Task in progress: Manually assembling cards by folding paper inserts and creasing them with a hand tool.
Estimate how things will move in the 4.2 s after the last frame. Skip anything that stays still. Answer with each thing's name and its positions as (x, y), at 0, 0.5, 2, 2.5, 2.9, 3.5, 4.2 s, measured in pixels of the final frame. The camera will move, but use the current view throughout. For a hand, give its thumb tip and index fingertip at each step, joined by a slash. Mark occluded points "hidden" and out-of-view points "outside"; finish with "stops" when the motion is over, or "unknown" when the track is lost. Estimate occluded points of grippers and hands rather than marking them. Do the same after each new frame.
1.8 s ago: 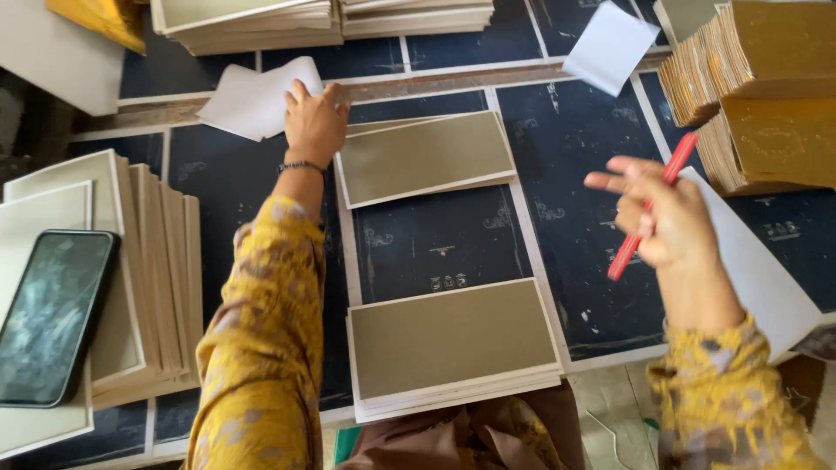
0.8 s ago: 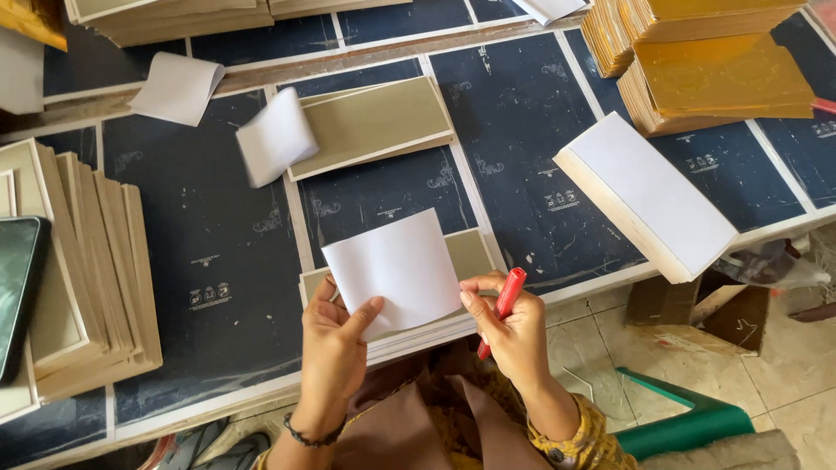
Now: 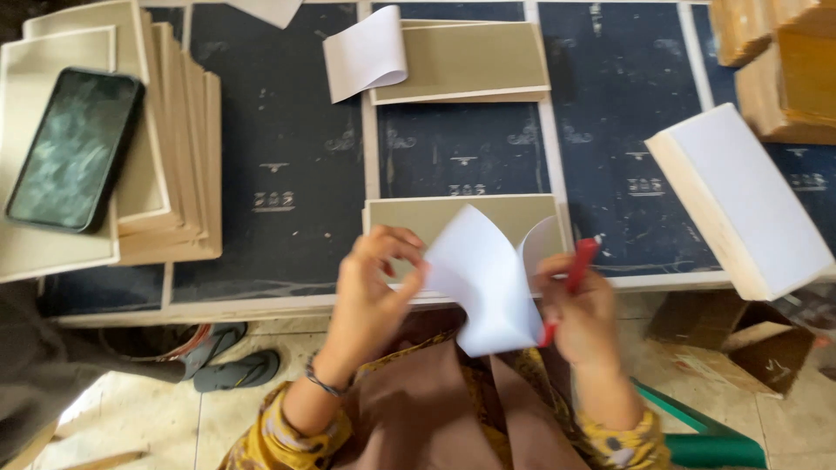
red creasing tool: (568, 290) (603, 273) (586, 277) (611, 268) (470, 219) (486, 196) (563, 261)
white paper insert: (486, 281) (474, 235) (457, 239) (467, 238) stops
left hand: (427, 267)/(420, 268) (376, 261)/(373, 264) (412, 270)/(414, 253) (402, 265)/(386, 209) (401, 273)/(386, 208) (397, 269)/(385, 202) (441, 254)/(427, 202)
right hand: (543, 276)/(547, 277) (575, 259)/(582, 265) (555, 270)/(559, 262) (603, 249)/(607, 227) (474, 233)/(462, 197) (495, 207)/(485, 175) (559, 280)/(569, 255)

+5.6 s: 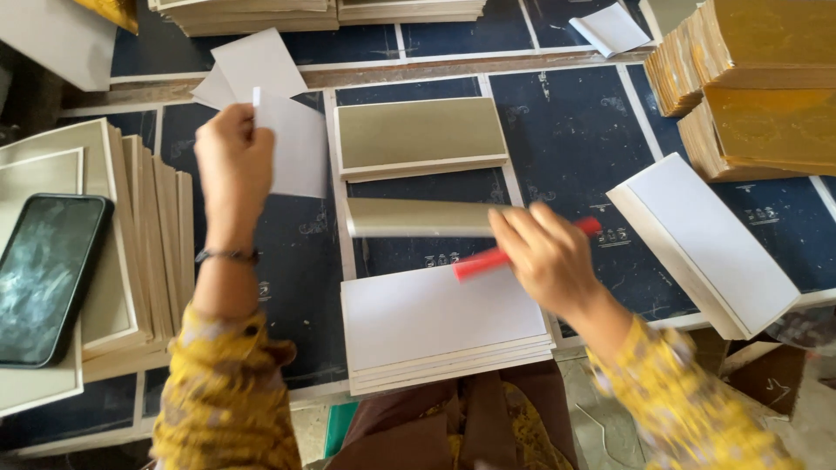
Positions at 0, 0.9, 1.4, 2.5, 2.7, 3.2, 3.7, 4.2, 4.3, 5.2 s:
red creasing tool: (525, 249) (515, 374) (520, 329) (603, 324) (603, 321) (595, 326) (584, 328) (581, 337) (583, 335) (492, 308)
white paper insert: (290, 144) (415, 361) (524, 432) (459, 315) (458, 316) (451, 323) (441, 327) (472, 328) (474, 331) (435, 334)
olive and gold card: (434, 218) (369, 342) (369, 342) (369, 342) (369, 342) (369, 342) (369, 342) (369, 342) (369, 342) hidden
left hand: (255, 140)/(264, 118) (367, 374)/(367, 338) (470, 396)/(464, 386) (370, 357)/(365, 361) (369, 358)/(361, 361) (367, 363)/(360, 362) (365, 368)/(341, 352) (460, 351)/(459, 314) (447, 354)/(464, 312) (367, 368)/(359, 317)
right hand: (505, 230)/(489, 218) (469, 364)/(473, 369) (497, 352)/(500, 349) (567, 319)/(573, 322) (566, 320)/(573, 318) (553, 323)/(560, 328) (548, 331)/(563, 312) (551, 352)/(563, 330) (553, 352)/(564, 329) (490, 325)/(480, 282)

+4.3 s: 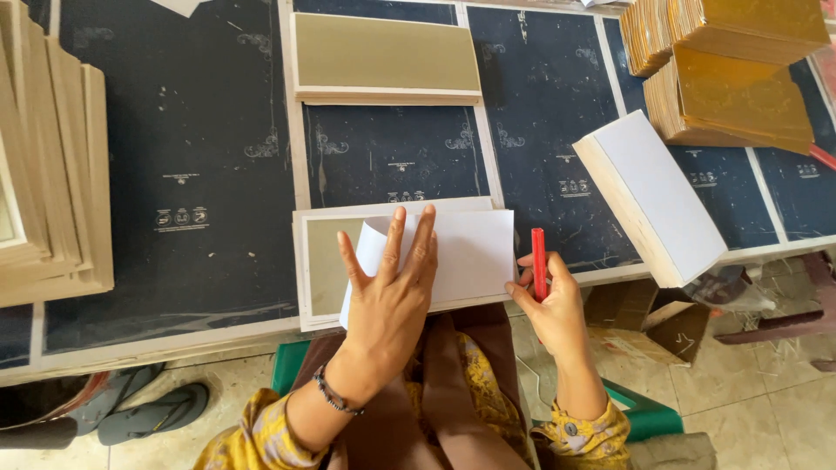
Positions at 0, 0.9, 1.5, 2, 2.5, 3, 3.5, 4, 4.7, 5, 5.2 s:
red creasing tool: (539, 270) (459, 234) (473, 212) (308, 252) (424, 232) (383, 246) (530, 247) (507, 266) (501, 264) (504, 170) (465, 115)
white paper insert: (438, 260) (400, 257) (400, 257) (407, 259) (480, 256) (479, 255) (434, 258) (410, 261) stops
left hand: (410, 281)/(430, 237) (324, 293)/(317, 240) (323, 295)/(318, 242) (315, 283)/(302, 222) (396, 330)/(398, 309) (390, 309)/(392, 319) (344, 299)/(346, 300) (351, 318)/(336, 276) (410, 332)/(385, 210) (431, 332)/(418, 199) (443, 311)/(427, 200)
right hand: (510, 286)/(523, 264) (456, 252)/(449, 207) (471, 232)/(466, 203) (315, 276)/(305, 241) (429, 251)/(433, 221) (399, 270)/(387, 234) (531, 247)/(536, 221) (506, 288)/(516, 264) (522, 282)/(508, 262) (510, 186)/(507, 172) (455, 134)/(463, 104)

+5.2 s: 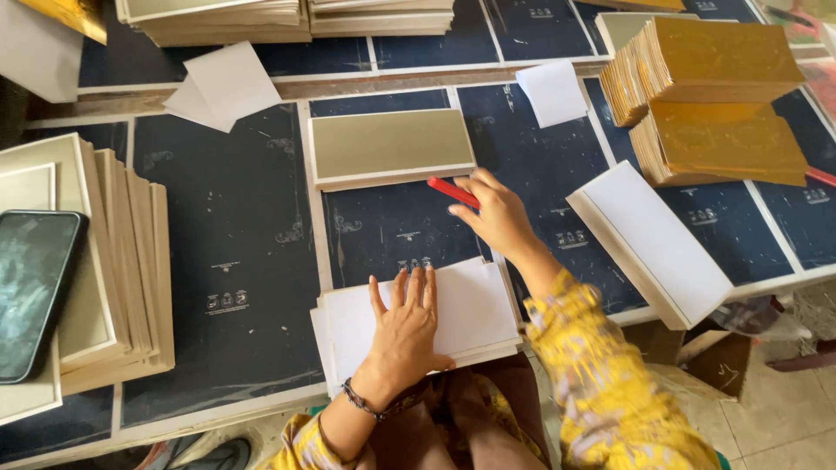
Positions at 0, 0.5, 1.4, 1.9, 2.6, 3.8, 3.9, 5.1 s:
red creasing tool: (457, 195) (459, 187) (491, 188) (500, 208) (435, 215) (433, 176) (447, 163) (525, 291)
olive and gold card: (391, 144) (404, 154) (424, 184) (411, 222) (394, 178) (378, 134) (398, 115) (418, 318)
olive and gold card: hidden hidden hidden hidden (482, 190) (476, 225) (478, 220) (478, 215)
left hand: (452, 373)/(430, 272) (362, 327)/(342, 285) (310, 287)/(314, 284) (308, 276)/(301, 258) (309, 201)/(309, 195) (342, 192)/(326, 184) (338, 188)/(324, 186) (349, 339)/(320, 320)
right hand: (450, 211)/(455, 185) (456, 186)/(445, 179) (492, 169)/(492, 174) (487, 226)/(508, 223) (420, 224)/(425, 199) (447, 181)/(439, 164) (455, 160)/(450, 151) (495, 301)/(515, 295)

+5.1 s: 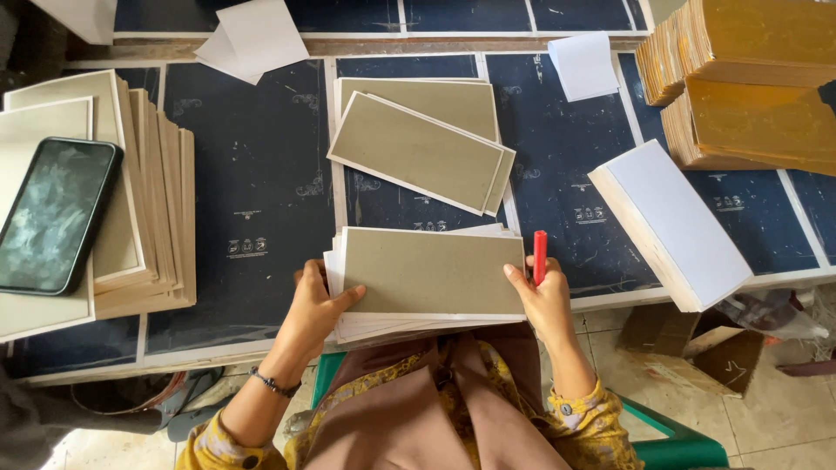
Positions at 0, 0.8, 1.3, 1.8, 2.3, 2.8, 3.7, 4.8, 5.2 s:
red creasing tool: (539, 261) (547, 296) (535, 255) (554, 258) (553, 254) (553, 247) (488, 275) (559, 294) (554, 297)
white paper insert: (263, 34) (263, 34) (263, 34) (260, 28) (268, 62) (274, 206) (388, 265) (440, 270) (439, 273)
white paper insert: (221, 56) (221, 56) (221, 56) (240, 70) (256, 100) (275, 253) (255, 235) stops
stack of cards with inserts: (426, 287) (434, 268) (433, 280) stops
left hand: (364, 291)/(336, 273) (348, 280)/(336, 246) (321, 191)/(293, 220) (261, 53)/(183, 27) (249, 89)/(207, 74) (264, 222)/(206, 189) (390, 283)/(368, 264) (345, 296)/(340, 301) (347, 299)/(343, 300)
right hand: (508, 269)/(529, 266) (509, 294)/(514, 285) (506, 265)/(521, 259) (554, 261)/(564, 259) (558, 260)/(563, 258) (554, 255)/(562, 246) (457, 275)/(460, 276) (536, 294)/(541, 299) (532, 298)/(535, 298)

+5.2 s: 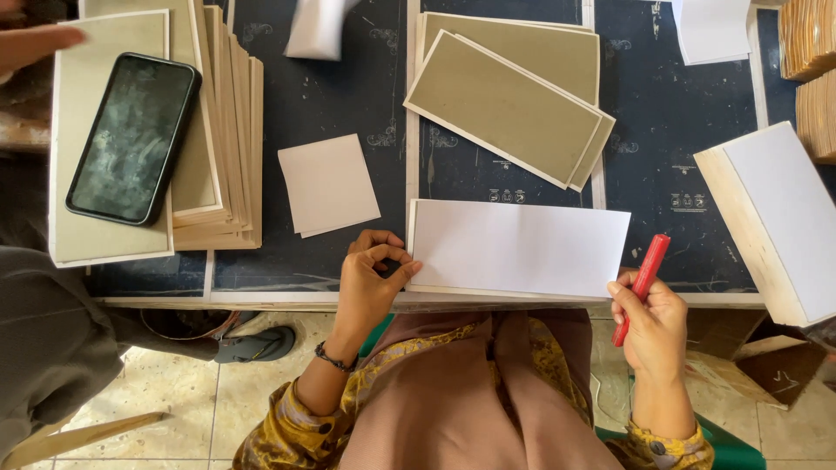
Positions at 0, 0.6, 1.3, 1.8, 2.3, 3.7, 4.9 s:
red creasing tool: (640, 290) (629, 284) (617, 280) (639, 249) (573, 223) (531, 260) (641, 237)
white paper insert: (519, 248) (499, 249) (499, 249) (506, 252) stops
olive and gold card: (503, 108) (503, 108) (503, 108) (503, 108) (503, 108) (503, 108) (552, 70)
left hand: (417, 263)/(413, 264) (413, 267)/(409, 266) (457, 275)/(462, 267) (447, 271)/(430, 215) (426, 271)/(425, 213) (443, 256)/(434, 208) (519, 51)/(530, 42)
right hand: (613, 286)/(617, 288) (598, 283)/(607, 288) (595, 288)/(595, 279) (632, 267)/(637, 249) (572, 247)/(577, 218) (540, 290)/(540, 239) (642, 218)/(637, 215)

